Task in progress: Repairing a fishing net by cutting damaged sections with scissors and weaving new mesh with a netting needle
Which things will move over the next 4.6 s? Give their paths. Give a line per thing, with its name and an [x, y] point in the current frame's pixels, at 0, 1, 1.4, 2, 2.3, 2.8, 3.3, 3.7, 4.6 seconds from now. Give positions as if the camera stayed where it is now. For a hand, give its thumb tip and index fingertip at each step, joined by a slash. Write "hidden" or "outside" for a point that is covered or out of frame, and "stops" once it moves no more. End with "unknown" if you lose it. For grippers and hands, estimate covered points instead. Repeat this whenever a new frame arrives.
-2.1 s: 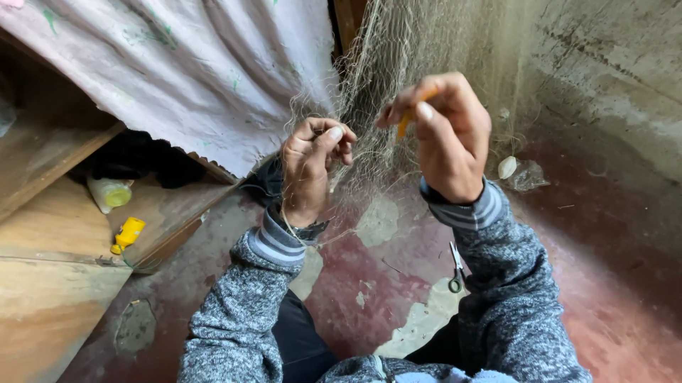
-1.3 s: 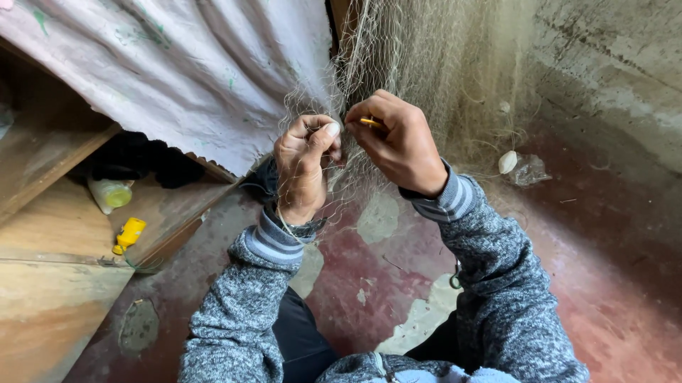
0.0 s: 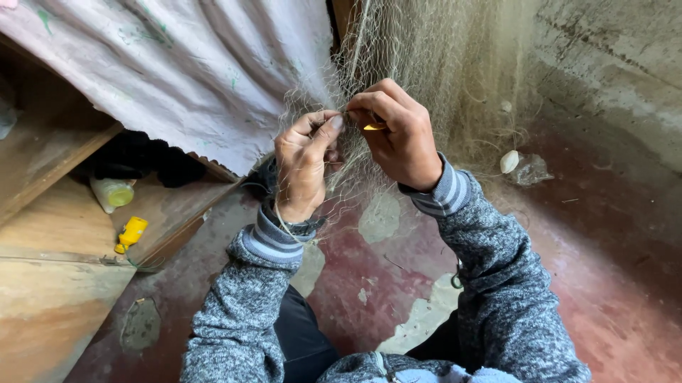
yellow netting needle: [375, 127] [415, 85] [377, 142] [318, 210] [320, 204] [331, 183] [360, 116] [345, 120] [404, 114]
left hand: [340, 118]/[341, 116] [315, 114]/[319, 117] [312, 109]/[331, 125] [324, 122]/[337, 122] [339, 125]/[340, 123] [339, 128]/[344, 127] [324, 119]/[329, 123] [328, 121]/[335, 124] [325, 110]/[335, 114]
right hand: [352, 106]/[347, 106] [391, 74]/[378, 73] [373, 144]/[347, 147] [321, 193]/[320, 189] [310, 216]/[305, 204] [340, 203]/[319, 176] [357, 117]/[345, 115] [353, 118]/[347, 95] [403, 109]/[406, 101]

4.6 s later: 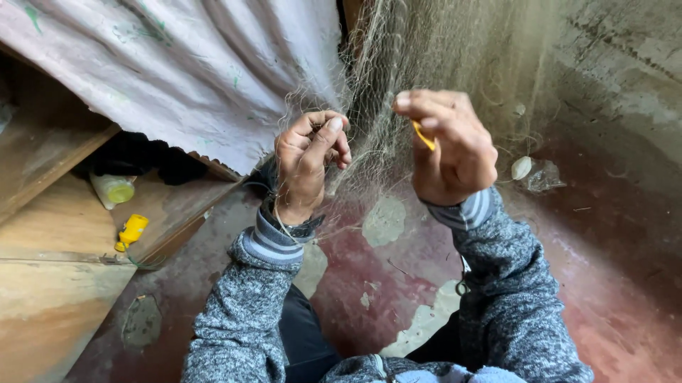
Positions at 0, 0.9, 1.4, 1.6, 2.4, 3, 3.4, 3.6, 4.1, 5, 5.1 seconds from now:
yellow netting needle: [423, 135] [371, 125] [372, 114] [414, 115] [356, 125] [353, 133] [353, 146] [353, 152] [354, 169] [393, 149] [395, 147]
left hand: [335, 121]/[345, 125] [332, 128]/[342, 132] [328, 129]/[338, 133] [316, 128]/[326, 133] [319, 133]/[319, 143] [319, 135]/[325, 124] [314, 133]/[327, 128] [313, 132]/[324, 125] [305, 130]/[310, 115] [311, 148]/[306, 141] [309, 150]/[307, 144]
right hand: [422, 129]/[427, 122] [364, 122]/[355, 121] [366, 111]/[353, 115] [411, 108]/[379, 98] [358, 122]/[362, 102] [359, 126]/[352, 126] [302, 245]/[291, 243] [302, 234]/[288, 235] [360, 170]/[348, 170] [410, 135]/[402, 131] [416, 133]/[408, 126]

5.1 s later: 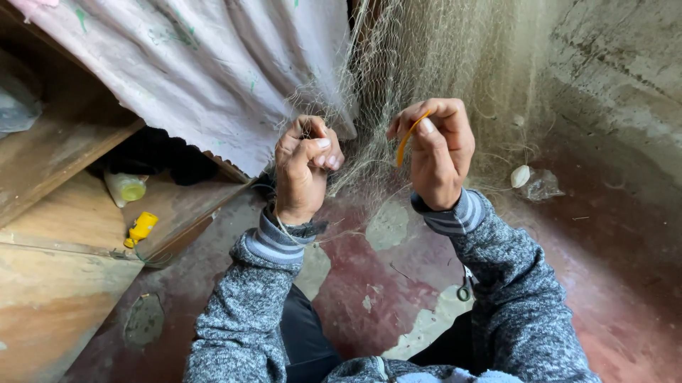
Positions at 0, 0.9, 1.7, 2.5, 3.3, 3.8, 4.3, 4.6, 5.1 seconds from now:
yellow netting needle: [407, 136] [367, 129] [359, 128] [357, 117] [358, 123] [360, 121] [358, 126] [357, 129] [356, 134]
fishing net: [422, 87] [428, 86] [424, 88] [429, 88] [436, 81] [436, 81] [428, 62] [444, 70] [434, 88]
left hand: [327, 140]/[325, 135] [323, 142]/[323, 134] [311, 139]/[317, 137] [322, 144]/[328, 139] [326, 149]/[330, 142] [329, 149]/[334, 147] [326, 146]/[332, 144] [326, 152]/[332, 145] [335, 159]/[342, 148]
right hand: [426, 123]/[419, 118] [374, 129]/[366, 103] [371, 128]/[360, 120] [366, 121]/[367, 100] [365, 109]/[359, 108] [374, 104]/[365, 109] [415, 96]/[395, 91] [384, 97]/[369, 102] [367, 129]/[342, 123]

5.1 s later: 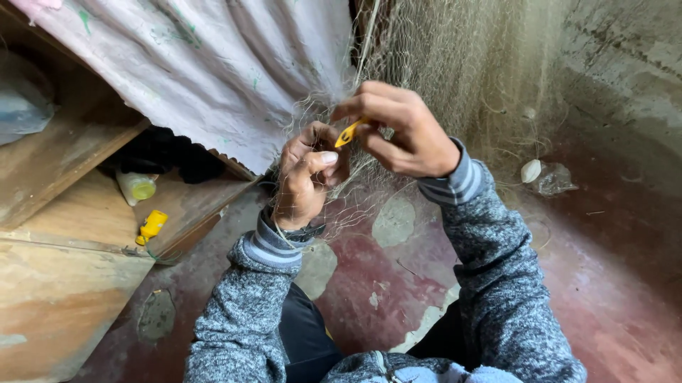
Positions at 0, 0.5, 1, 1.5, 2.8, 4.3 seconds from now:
yellow netting needle: [351, 132] [357, 127] [364, 121] [370, 116] [374, 106] [357, 155]
fishing net: [430, 83] [423, 85] [420, 86] [419, 81] [335, 116] [351, 119]
left hand: [331, 157]/[339, 146] [320, 151]/[327, 141] [315, 143]/[318, 138] [263, 131]/[306, 119] [267, 106]/[295, 121] [295, 102]/[302, 113]
right hand: [363, 126]/[337, 121] [323, 262]/[309, 259] [330, 233]/[326, 229] [369, 118]/[367, 119] [385, 108]/[383, 112] [366, 143]/[366, 144]

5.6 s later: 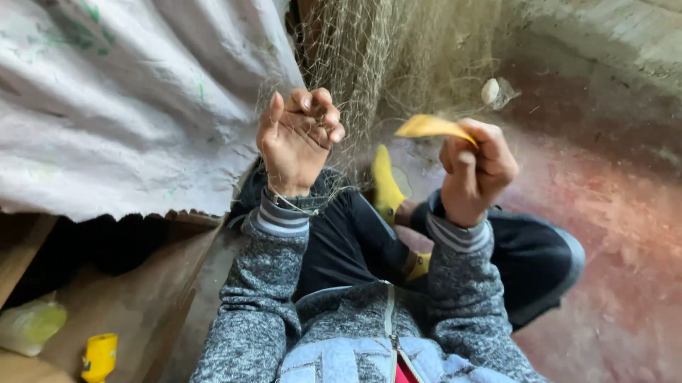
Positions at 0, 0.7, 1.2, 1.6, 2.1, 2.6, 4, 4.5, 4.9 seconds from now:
yellow netting needle: [437, 129] [479, 274] [450, 285] stops
black-handled scissors: [482, 195] [482, 195] [482, 195] [481, 186] [507, 193] [531, 143] [403, 81] [403, 83] [428, 98]
fishing net: [378, 69] [422, 17] outside [412, 8] [416, 12] [408, 11] [389, 9] stops
left hand: [276, 96]/[306, 110] [289, 102]/[332, 108] [285, 94]/[329, 96] [281, 101]/[329, 99] [290, 111]/[334, 110] [293, 103]/[332, 102] [288, 116]/[326, 116] [285, 121]/[323, 118] [280, 122]/[320, 118]
right hand: [458, 140]/[458, 128] [492, 186]/[457, 191] [491, 139]/[478, 113] [480, 202]/[496, 195] [497, 195]/[502, 194] [540, 153]/[532, 133] [435, 103]/[418, 70] [433, 105]/[416, 73] [457, 120]/[440, 87]

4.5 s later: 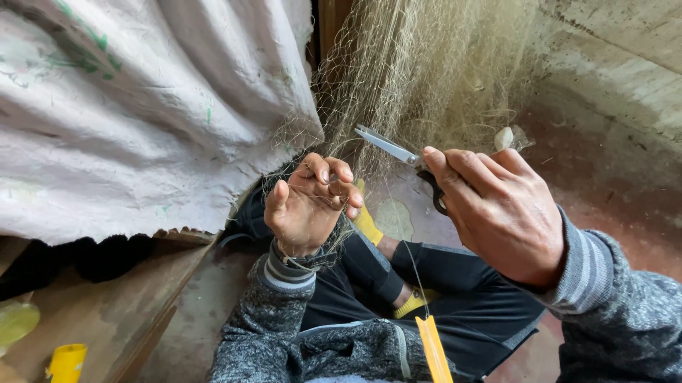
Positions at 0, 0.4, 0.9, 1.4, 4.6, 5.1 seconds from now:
black-handled scissors: [412, 160] [437, 173] hidden hidden hidden hidden
fishing net: [403, 87] [405, 88] [408, 95] [415, 94] [413, 109] [413, 108]
left hand: [284, 184]/[324, 184] [279, 184]/[321, 183] [263, 174]/[317, 157] [301, 175]/[330, 161] [248, 197]/[329, 203] [251, 198]/[331, 205]
right hand: [442, 186]/[427, 153] [466, 199]/[451, 165] [532, 269]/[533, 270] [485, 190]/[480, 160] unknown

